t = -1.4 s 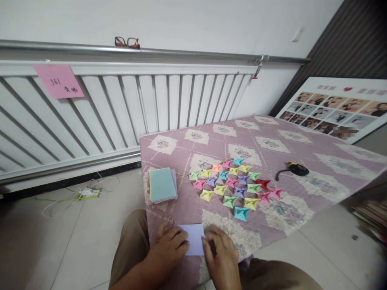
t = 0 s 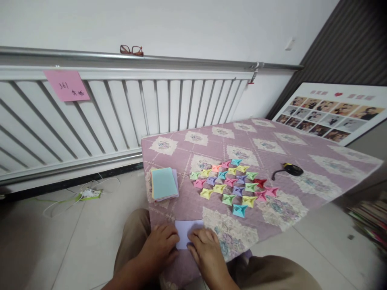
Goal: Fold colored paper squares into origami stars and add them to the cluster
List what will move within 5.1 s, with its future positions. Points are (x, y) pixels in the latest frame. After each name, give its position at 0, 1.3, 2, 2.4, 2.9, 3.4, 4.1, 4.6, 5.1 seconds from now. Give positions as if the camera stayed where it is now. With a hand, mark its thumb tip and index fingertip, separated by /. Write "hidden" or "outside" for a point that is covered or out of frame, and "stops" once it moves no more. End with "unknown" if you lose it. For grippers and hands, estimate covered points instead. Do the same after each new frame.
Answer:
left hand: (176, 250)/(179, 242) (177, 246)/(181, 247) (178, 237)/(176, 241) (174, 234)/(176, 237) (183, 242)/(185, 240) (173, 222)/(179, 218) (194, 262)/(193, 253) (183, 244)/(184, 248) (182, 240)/(181, 243)
right hand: (192, 242)/(187, 238) (198, 251)/(192, 251) (195, 242)/(198, 249) (195, 249)/(189, 245) (195, 246)/(194, 250) (201, 235)/(203, 240) (207, 247)/(196, 242) (200, 246)/(199, 250) (198, 242)/(201, 249)

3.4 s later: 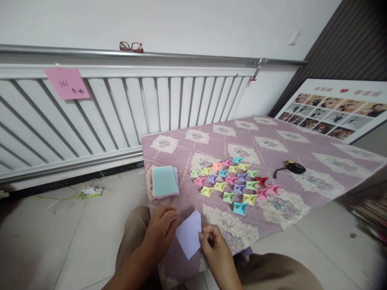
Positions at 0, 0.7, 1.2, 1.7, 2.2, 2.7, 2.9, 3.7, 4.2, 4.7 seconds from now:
left hand: (174, 219)/(180, 215) (194, 258)/(194, 250) (184, 241)/(185, 244) (182, 237)/(181, 240) (193, 243)/(197, 239) (191, 242)/(192, 239) (189, 237)/(191, 235) (185, 228)/(193, 218) (186, 229)/(193, 221) (186, 229)/(193, 223)
right hand: (201, 232)/(203, 237) (207, 244)/(196, 239) (200, 243)/(199, 247) (198, 239)/(201, 246) (202, 238)/(204, 244) (198, 224)/(192, 216) (200, 225)/(198, 223) (199, 227)/(197, 223) stops

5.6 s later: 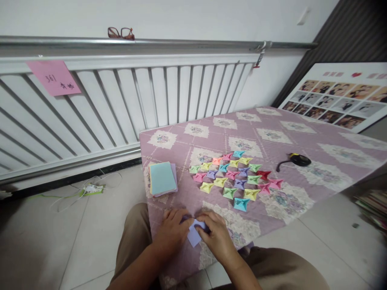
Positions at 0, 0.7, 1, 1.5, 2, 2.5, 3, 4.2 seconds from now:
left hand: (189, 227)/(193, 220) (189, 227)/(192, 223) (188, 227)/(191, 224) (188, 227)/(191, 224) (186, 227)/(190, 221) (186, 227)/(189, 224) (186, 225)/(188, 222) (187, 236)/(193, 225)
right hand: (198, 227)/(196, 221) (197, 227)/(194, 219) (198, 227)/(195, 220) (198, 226)/(194, 221) (198, 222)/(198, 225) (198, 222)/(198, 225) (203, 227)/(200, 226) (210, 245)/(203, 234)

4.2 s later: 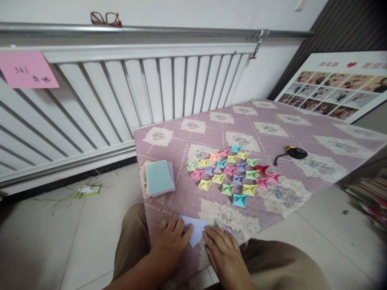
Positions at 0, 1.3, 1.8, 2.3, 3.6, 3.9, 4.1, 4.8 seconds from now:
lavender origami paper: (195, 230) (193, 231) (193, 235) (191, 237) (187, 235) stops
left hand: (186, 236)/(192, 225) (184, 228)/(185, 219) (184, 229)/(185, 228) (181, 229)/(186, 231) (177, 239)/(181, 242) (174, 241)/(178, 243) (174, 241)/(177, 244) (174, 235)/(172, 239)
right hand: (210, 244)/(202, 233) (204, 226)/(204, 225) (205, 229)/(206, 232) (202, 232)/(197, 230) (197, 243)/(191, 240) (197, 244)/(195, 244) (197, 245)/(192, 241) (193, 235)/(197, 239)

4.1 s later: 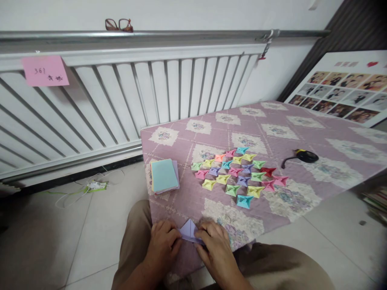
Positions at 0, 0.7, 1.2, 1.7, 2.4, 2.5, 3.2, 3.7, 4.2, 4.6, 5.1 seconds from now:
lavender origami paper: (189, 231) (189, 230) (189, 231) (193, 232) (188, 232) (187, 231) (193, 236) (200, 283) (202, 267) (194, 248) (196, 247)
left hand: (177, 237)/(180, 239) (177, 231)/(176, 235) (176, 227)/(175, 227) (185, 240)/(192, 235) (176, 239)/(177, 236) (178, 238)/(177, 234) (179, 231)/(181, 235) (205, 276)/(199, 272) (199, 256)/(191, 260) (192, 244)/(185, 251) (193, 241)/(189, 243)
right hand: (200, 242)/(195, 238) (196, 232)/(200, 236) (196, 231)/(201, 237) (207, 233)/(203, 228) (198, 239)/(192, 231) (198, 238)/(192, 232) (198, 236)/(198, 241) (205, 265)/(208, 269) (210, 244)/(206, 250) (194, 236)/(194, 242) (200, 235)/(201, 244)

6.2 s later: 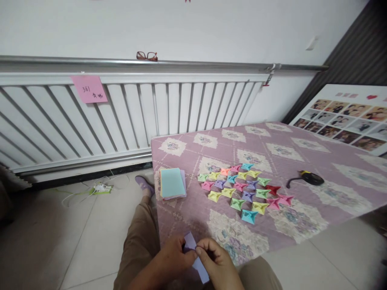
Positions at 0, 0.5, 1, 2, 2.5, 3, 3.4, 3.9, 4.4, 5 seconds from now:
lavender origami paper: (195, 255) (194, 254) (193, 247) (193, 245) (190, 246) (192, 249) (193, 246) (194, 242) stops
left hand: (196, 254)/(193, 256) (195, 253)/(190, 253) (198, 245)/(195, 248) (195, 237)/(196, 246) (193, 235)/(195, 250) (197, 240)/(198, 255) (197, 248)/(196, 254) (197, 242)/(196, 242) (194, 243)/(197, 244) (193, 243)/(197, 243)
right hand: (195, 245)/(198, 253) (196, 242)/(197, 250) (201, 238)/(204, 252) (201, 244)/(199, 240) (201, 248)/(199, 254) (199, 240)/(202, 249) (201, 241)/(202, 252) (200, 238)/(203, 251) (202, 237)/(203, 247) (200, 241)/(204, 251)

